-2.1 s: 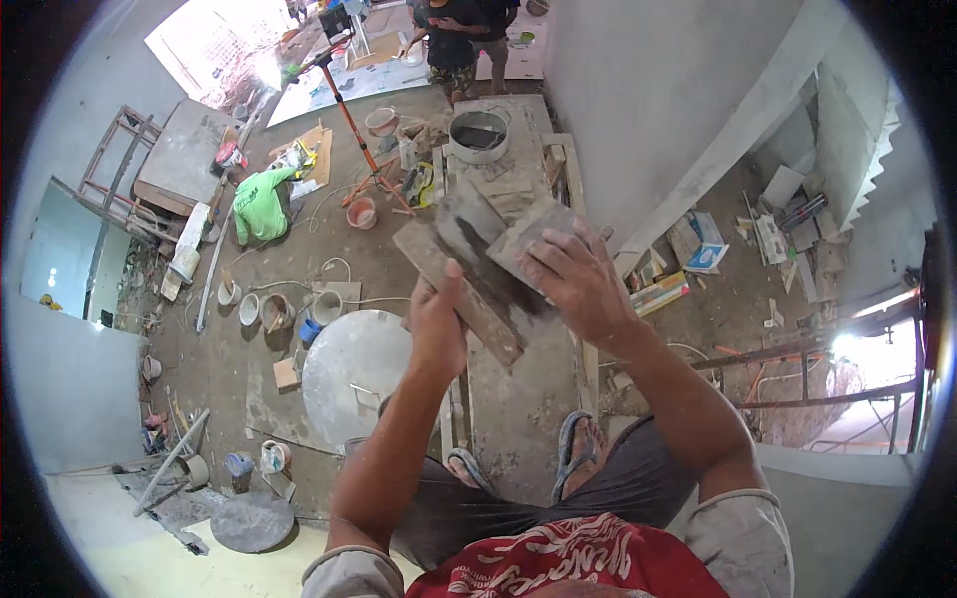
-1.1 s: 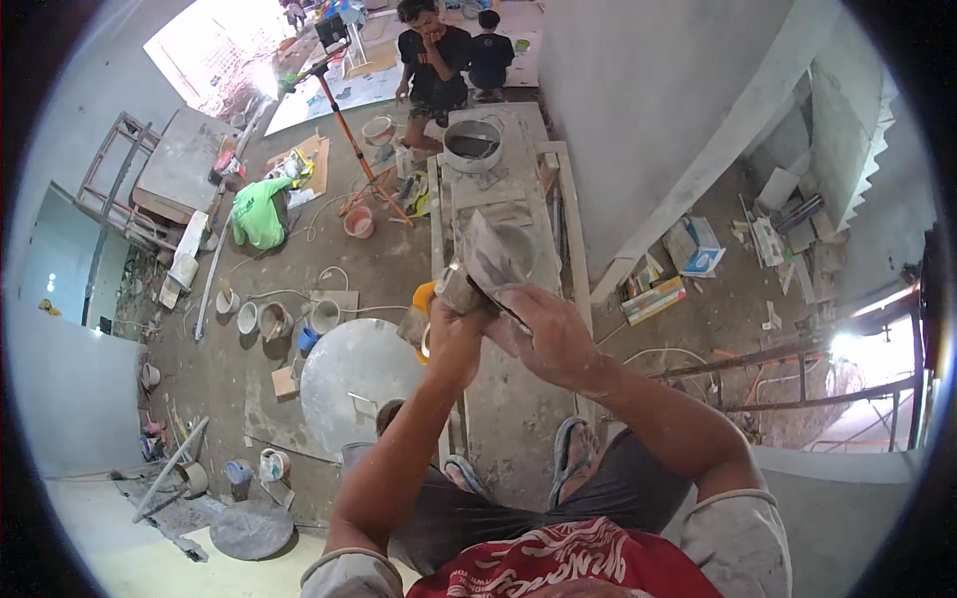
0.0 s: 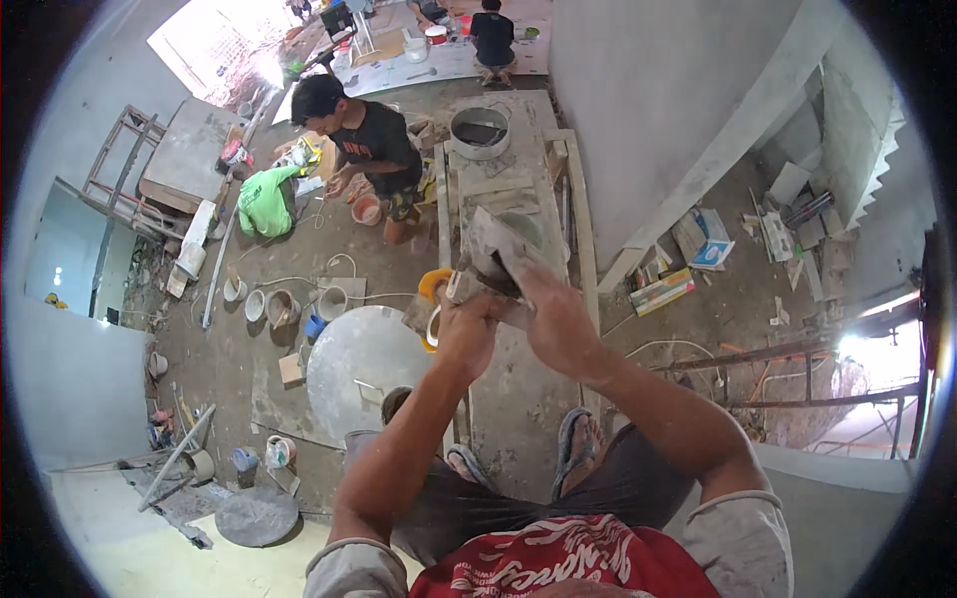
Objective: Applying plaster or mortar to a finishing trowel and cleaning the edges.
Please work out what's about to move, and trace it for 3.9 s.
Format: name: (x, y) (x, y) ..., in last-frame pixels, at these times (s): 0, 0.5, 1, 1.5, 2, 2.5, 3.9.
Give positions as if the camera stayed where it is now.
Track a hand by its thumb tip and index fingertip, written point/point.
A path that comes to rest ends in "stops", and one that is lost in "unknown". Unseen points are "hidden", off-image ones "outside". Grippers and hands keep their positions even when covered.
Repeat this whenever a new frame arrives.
flat metal scraper blade: (508, 269) (526, 265) (508, 268) (503, 263) (499, 258) (500, 252) (551, 264)
left hand: (490, 297)/(498, 295) (490, 301)/(484, 270) (479, 304)/(483, 284) (485, 299)/(481, 267) (483, 301)/(480, 271) (486, 306)/(484, 273) (419, 259)/(442, 248)
right hand: (526, 302)/(507, 259) (523, 293)/(509, 252) (520, 294)/(501, 250) (515, 299)/(494, 252) (511, 295)/(492, 250) (510, 294)/(497, 250) (557, 258)/(558, 252)

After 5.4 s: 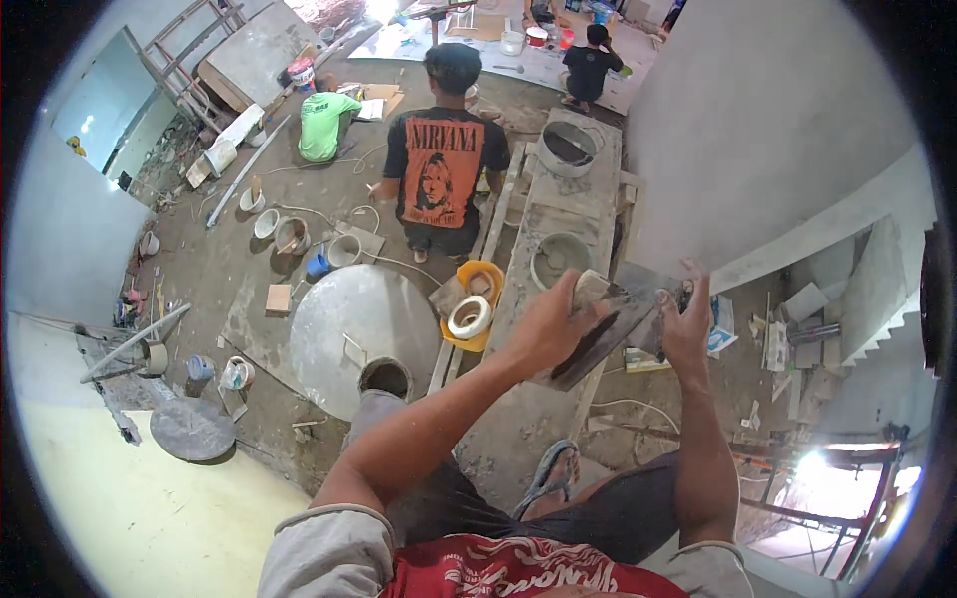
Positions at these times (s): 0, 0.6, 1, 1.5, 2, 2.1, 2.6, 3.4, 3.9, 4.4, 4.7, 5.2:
finishing trowel with wooden handle: (595, 329) (585, 340) (592, 342) (597, 301) (552, 287) (542, 268) (527, 236) (528, 239) (540, 256) (533, 249) (533, 246) (529, 242)
flat metal scraper blade: (650, 299) (627, 351) (621, 364) (636, 321) (601, 292) (630, 285) (608, 304) (548, 355) (539, 341) stops
left hand: (602, 301)/(582, 283) (607, 342)/(587, 306) (585, 342)/(590, 315) (607, 319)/(588, 275) (524, 244)/(541, 252) (512, 227)/(529, 232) (481, 206)/(510, 209) (462, 206)/(497, 204) (481, 221)/(516, 227) (476, 212)/(515, 214) (468, 213)/(510, 217) (470, 209)/(509, 209)
right hand: (666, 282)/(676, 264) (620, 330)/(623, 321) (596, 369)/(609, 343) (618, 327)/(630, 321) (617, 330)/(609, 308) (638, 316)/(631, 282) (625, 326)/(645, 292) (565, 368)/(551, 328) (562, 355)/(548, 314) (559, 361)/(548, 315) stops

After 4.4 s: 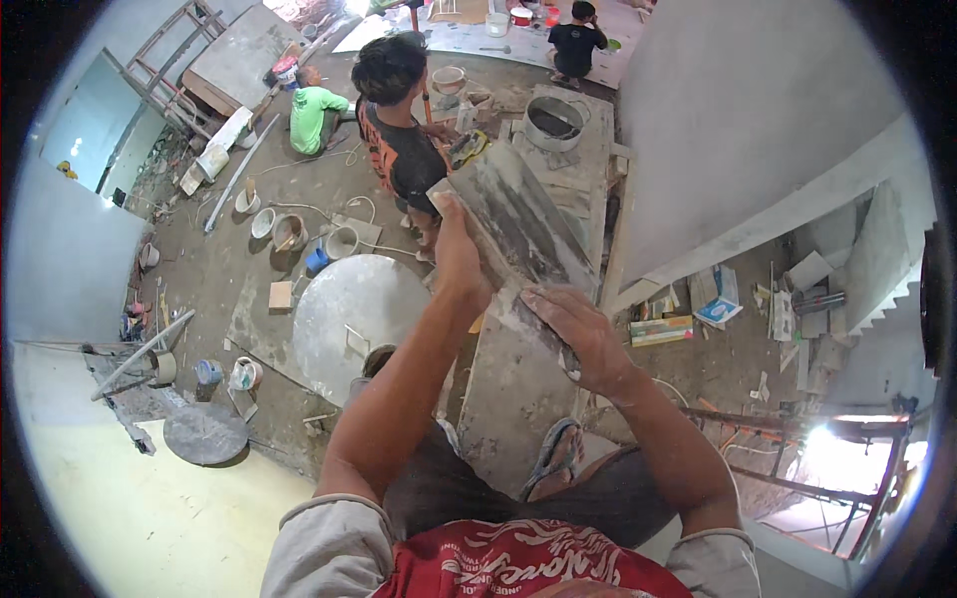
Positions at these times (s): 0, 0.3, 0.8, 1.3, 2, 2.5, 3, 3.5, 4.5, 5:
finishing trowel with wooden handle: (513, 224) (512, 221) (508, 218) (520, 227) (523, 232) (519, 228) (517, 225) (522, 225) (530, 235) (532, 239)
flat metal scraper blade: (529, 320) (528, 320) (526, 315) (520, 316) (523, 318) (525, 319) (549, 314) (535, 315) stops
left hand: (450, 191)/(493, 190) (443, 192)/(488, 193) (445, 188)/(486, 186) (458, 199)/(502, 196) (457, 203)/(502, 203) (456, 200)/(505, 198) (452, 196)/(496, 191) (456, 194)/(498, 192) (470, 199)/(515, 200) (476, 206)/(518, 206)
right hand: (544, 336)/(528, 289) (539, 335)/(526, 291) (539, 336)/(525, 286) (536, 335)/(526, 286) (538, 337)/(528, 290) (537, 342)/(529, 289) (552, 333)/(544, 282) (543, 336)/(535, 284) (542, 338)/(530, 286) (557, 322)/(537, 287)

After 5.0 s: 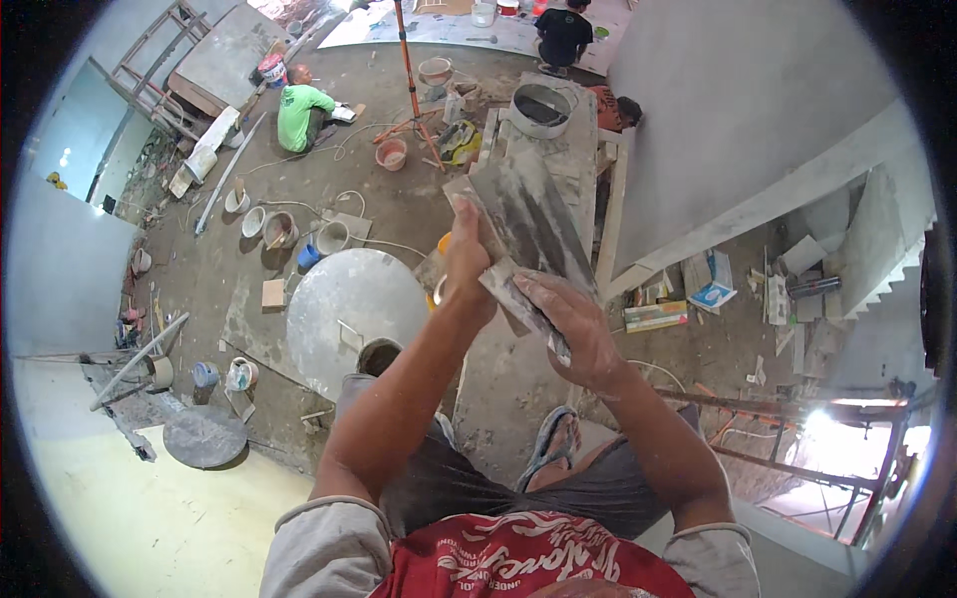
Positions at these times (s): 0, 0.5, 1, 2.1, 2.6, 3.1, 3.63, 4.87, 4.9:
finishing trowel with wooden handle: (519, 227) (539, 240) (517, 225) (528, 228) (514, 227) (508, 218) (516, 220) (470, 195) (470, 195)
flat metal scraper blade: (520, 305) (536, 295) (514, 310) (505, 299) (502, 310) (503, 318) (501, 307) (562, 274) (563, 274)
left hand: (460, 196)/(503, 194) (475, 204)/(509, 211) (456, 193)/(501, 194) (467, 193)/(513, 195) (454, 189)/(502, 189) (445, 184)/(492, 179) (449, 192)/(492, 187) (395, 173)/(447, 155) (396, 174)/(447, 156)
right hand: (546, 310)/(525, 275) (535, 309)/(531, 265) (534, 323)/(519, 281) (525, 320)/(514, 271) (529, 328)/(512, 282) (533, 331)/(510, 289) (526, 324)/(512, 279) (568, 265)/(564, 259) (568, 265)/(565, 257)

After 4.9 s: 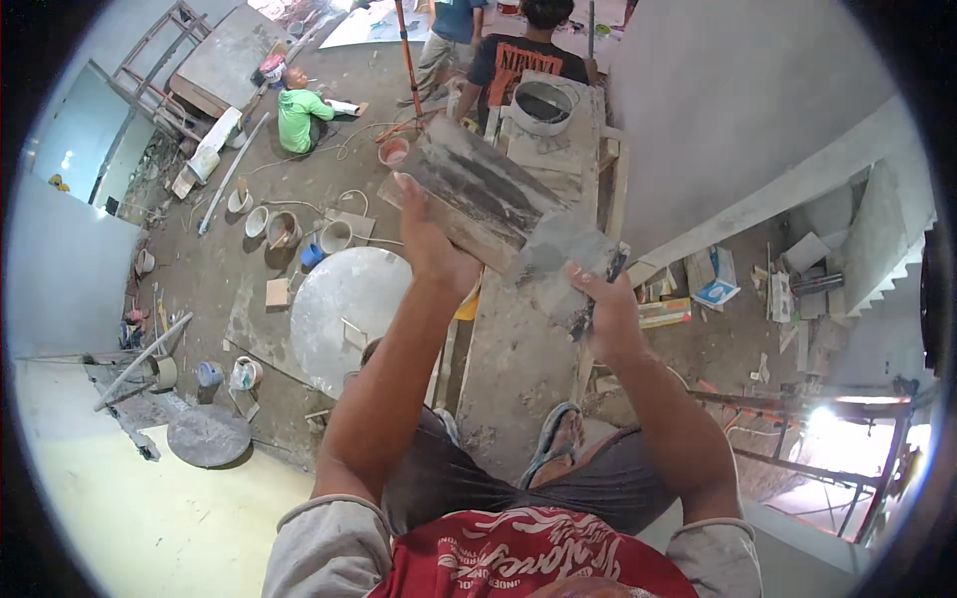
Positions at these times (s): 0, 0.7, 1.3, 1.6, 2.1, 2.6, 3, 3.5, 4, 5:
finishing trowel with wooden handle: (473, 191) (486, 193) (505, 198) (511, 199) (511, 200) (528, 199) (520, 206) (494, 195) (502, 195) (513, 198)
flat metal scraper blade: (565, 269) (567, 270) (566, 275) (559, 278) (563, 282) (554, 278) (550, 290) (544, 307) (541, 302) (543, 298)
left hand: (399, 171)/(449, 154) (426, 171)/(479, 153) (454, 168)/(507, 162) (462, 171)/(514, 167) (471, 171)/(517, 176) (483, 177)/(527, 187) (471, 171)/(519, 175) (441, 164)/(493, 160) (442, 171)/(486, 163) (463, 174)/(501, 174)
right hand: (570, 261)/(567, 253) (567, 264)/(568, 256) (567, 272)/(571, 266) (563, 274)/(567, 262) (564, 277)/(566, 269) (559, 274)/(559, 265) (555, 286)/(565, 275) (547, 301)/(555, 287) (543, 301)/(546, 287) (547, 295)/(555, 281)

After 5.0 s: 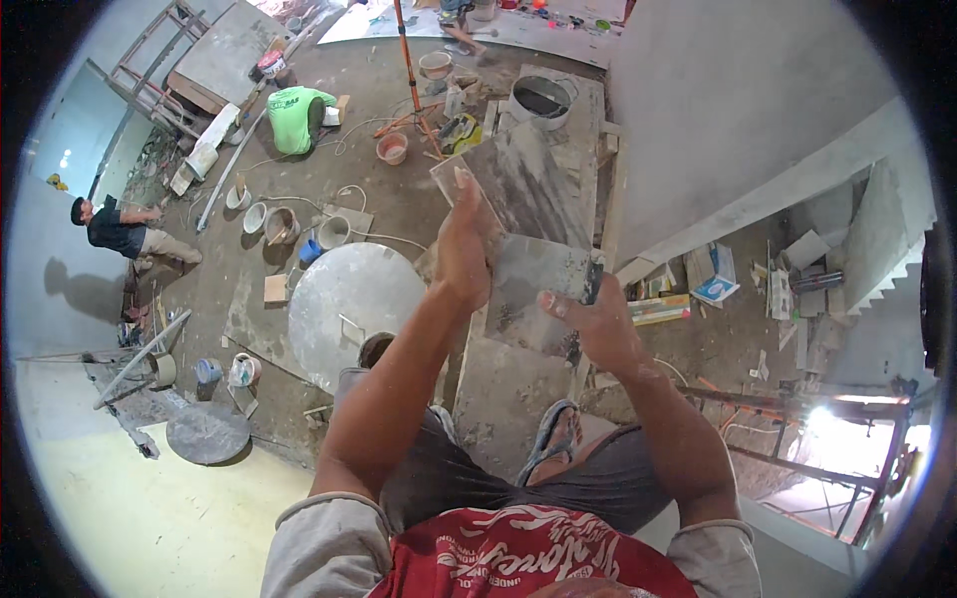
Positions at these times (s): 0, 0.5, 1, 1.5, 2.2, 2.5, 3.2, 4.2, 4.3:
finishing trowel with wooden handle: (511, 191) (508, 191) (492, 185) (474, 178) (464, 180) (468, 181) (478, 184) (459, 178) (453, 178)
flat metal scraper blade: (541, 295) (542, 294) (539, 299) (543, 301) (543, 302) (542, 303) (540, 304) (568, 295) (578, 282)
right hand: (545, 291)/(554, 277) (545, 293)/(555, 276) (540, 293)/(546, 278) (546, 292)/(549, 283) (543, 298)/(549, 282) (542, 298)/(548, 284) (544, 298)/(550, 284) (563, 296)/(576, 280) (575, 282)/(588, 269)

